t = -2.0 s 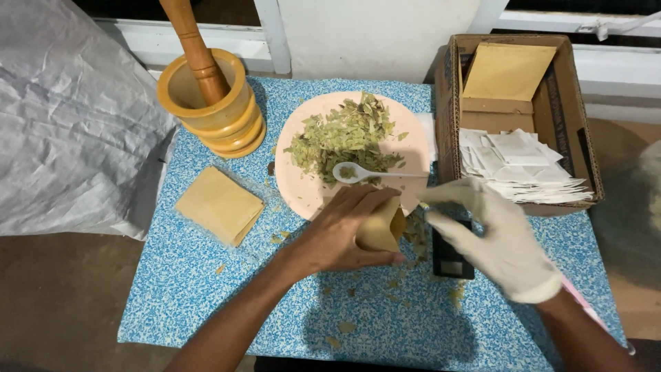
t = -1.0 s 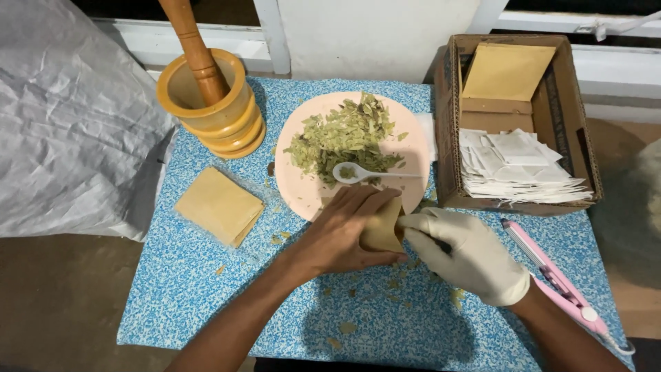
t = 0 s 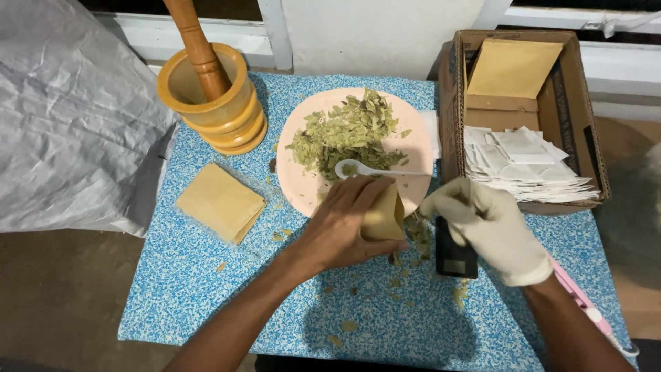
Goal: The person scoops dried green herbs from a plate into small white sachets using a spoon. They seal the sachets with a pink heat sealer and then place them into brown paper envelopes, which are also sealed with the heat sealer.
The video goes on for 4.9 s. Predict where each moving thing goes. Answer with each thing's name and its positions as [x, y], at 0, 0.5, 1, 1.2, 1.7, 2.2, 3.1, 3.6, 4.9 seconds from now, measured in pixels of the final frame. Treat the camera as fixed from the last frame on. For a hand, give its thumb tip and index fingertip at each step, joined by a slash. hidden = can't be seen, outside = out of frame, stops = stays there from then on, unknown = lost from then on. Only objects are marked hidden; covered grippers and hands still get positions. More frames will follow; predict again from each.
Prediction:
brown paper envelope: [383, 218] [385, 210] [394, 208] [393, 209] [399, 215] [402, 227] [399, 236] [396, 239] [399, 233]
left hand: [405, 252]/[389, 181] [399, 249]/[386, 177] [388, 200]/[380, 187] [387, 199]/[376, 186] [395, 216]/[393, 195] [394, 208]/[395, 200] [392, 207]/[370, 230] [389, 203]/[375, 230] [397, 208]/[371, 227]
right hand: [435, 206]/[428, 210] [386, 214]/[385, 199] [403, 215]/[407, 187] [392, 215]/[394, 196] [389, 225]/[393, 201] [389, 216]/[396, 209] [387, 213]/[394, 206] [392, 209]/[395, 203] [396, 210]/[400, 198]

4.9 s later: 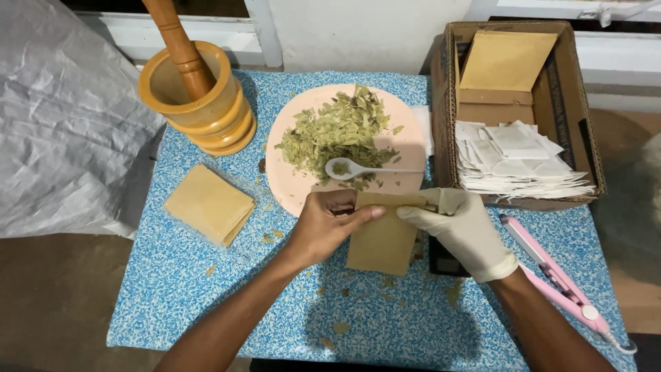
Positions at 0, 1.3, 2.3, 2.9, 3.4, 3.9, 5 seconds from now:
brown paper envelope: [385, 234] [387, 233] [388, 223] [388, 221] [380, 215] [384, 218] [380, 212]
left hand: [383, 208]/[357, 228] [372, 200]/[361, 216] [373, 202]/[369, 203] [371, 197]/[369, 200] [369, 196]/[368, 198] [369, 199]/[372, 192] [363, 192]/[367, 189]
right hand: [382, 209]/[387, 197] [385, 203]/[389, 194] [390, 200]/[394, 193] [394, 198]/[398, 191] [396, 195]/[394, 186] [419, 247]/[413, 218] [510, 280]/[539, 234]

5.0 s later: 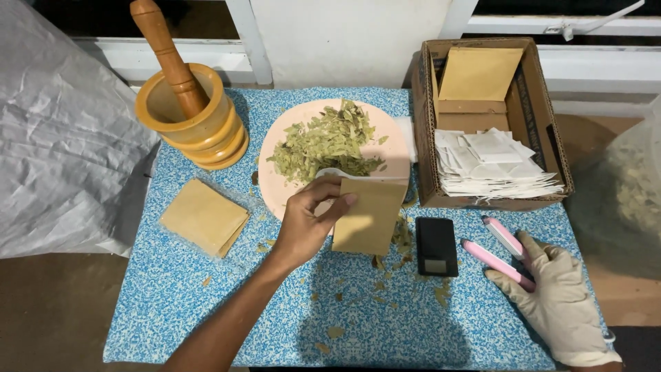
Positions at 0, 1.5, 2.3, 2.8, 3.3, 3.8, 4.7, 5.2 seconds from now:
brown paper envelope: [369, 217] [366, 238] [371, 243] [371, 243] [372, 243] [374, 242] [378, 229] [378, 229]
pink heat sealer: [519, 267] [410, 219] [414, 226] [414, 225] [415, 225] [414, 221] [422, 213] [421, 213]
left hand: [351, 198]/[355, 196] [359, 218]/[362, 213] [362, 222]/[369, 213] [366, 221]/[370, 215] [366, 222]/[372, 212] [371, 218]/[371, 216] [370, 217]/[367, 213] [369, 215]/[367, 212]
right hand: [496, 278]/[520, 233] [388, 244]/[384, 185] [396, 244]/[414, 208] [394, 243]/[413, 209] [395, 240]/[413, 215] [398, 232]/[411, 222] [404, 218]/[417, 210] [404, 221]/[416, 211]

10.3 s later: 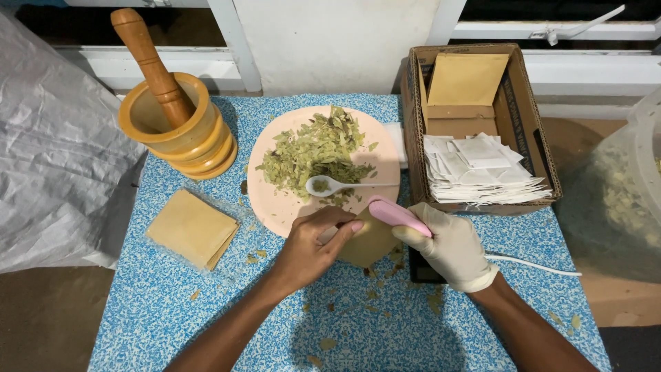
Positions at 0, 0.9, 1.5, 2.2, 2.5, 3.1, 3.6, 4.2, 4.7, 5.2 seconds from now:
left hand: [357, 226]/[358, 226] [367, 245]/[366, 236] [367, 241]/[364, 238] [372, 254]/[368, 219] [370, 256]/[369, 216] [367, 257]/[367, 222] [369, 249]/[367, 216] [364, 244]/[361, 216] [362, 238]/[359, 222] [362, 231]/[358, 213]

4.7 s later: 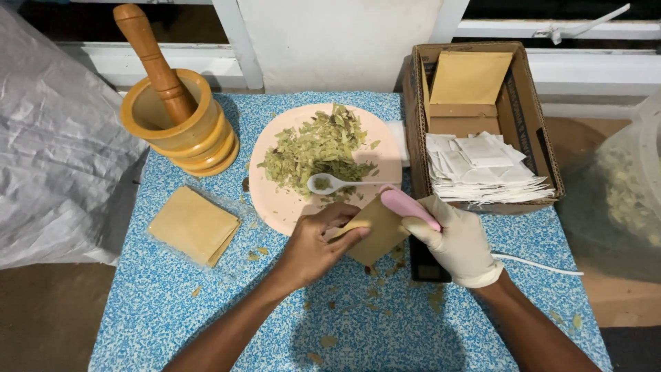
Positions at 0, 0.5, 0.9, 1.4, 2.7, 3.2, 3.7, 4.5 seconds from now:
left hand: [363, 237]/[361, 220] [363, 229]/[360, 211] [364, 226]/[365, 223] [363, 225]/[354, 234] [359, 229]/[352, 231] [360, 222]/[362, 226] [366, 231]/[363, 230] [372, 252]/[366, 253]

